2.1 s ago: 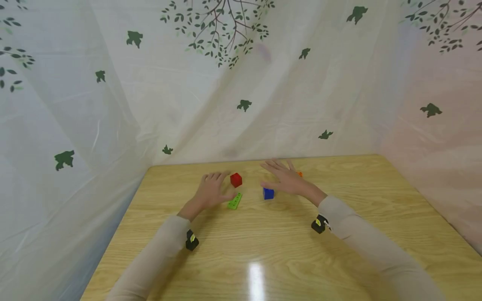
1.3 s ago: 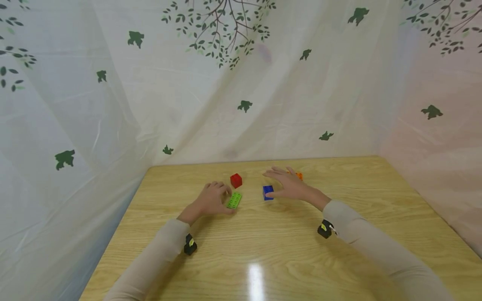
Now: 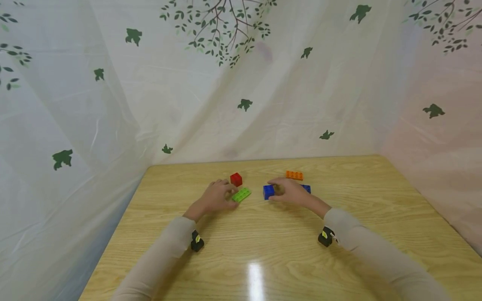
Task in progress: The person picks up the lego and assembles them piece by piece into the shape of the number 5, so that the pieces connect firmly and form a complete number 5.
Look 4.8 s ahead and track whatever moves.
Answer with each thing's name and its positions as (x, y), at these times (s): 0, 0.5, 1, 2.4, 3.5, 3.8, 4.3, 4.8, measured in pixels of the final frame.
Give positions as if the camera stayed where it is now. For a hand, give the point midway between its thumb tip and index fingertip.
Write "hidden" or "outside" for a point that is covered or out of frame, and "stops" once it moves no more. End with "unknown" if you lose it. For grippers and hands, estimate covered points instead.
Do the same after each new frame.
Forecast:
lime green flat lego plate: (241, 196) (245, 192) (246, 192) (252, 194) stops
blue square lego brick: (269, 192) (269, 192) (269, 192) (268, 190) (267, 187) (266, 186) stops

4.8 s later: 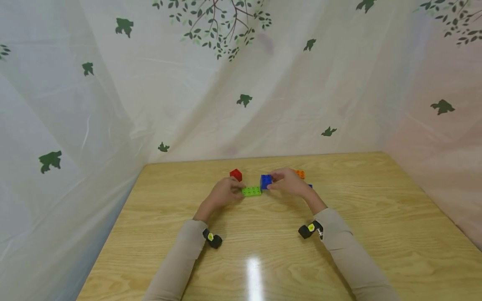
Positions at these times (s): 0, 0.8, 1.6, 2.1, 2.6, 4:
blue square lego brick: (266, 182) (261, 177) (255, 182) stops
right hand: (268, 182) (262, 177) (257, 181) stops

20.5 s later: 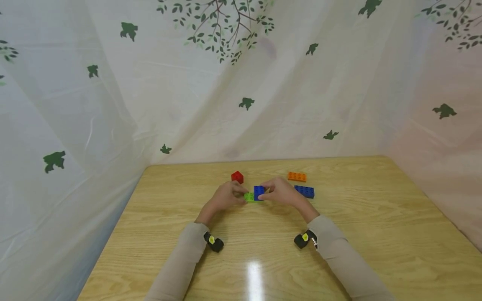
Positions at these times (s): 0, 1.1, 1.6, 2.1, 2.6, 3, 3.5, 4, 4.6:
right hand: (259, 192) (259, 193) (259, 194) (264, 190) (279, 181) (293, 175) (300, 174) stops

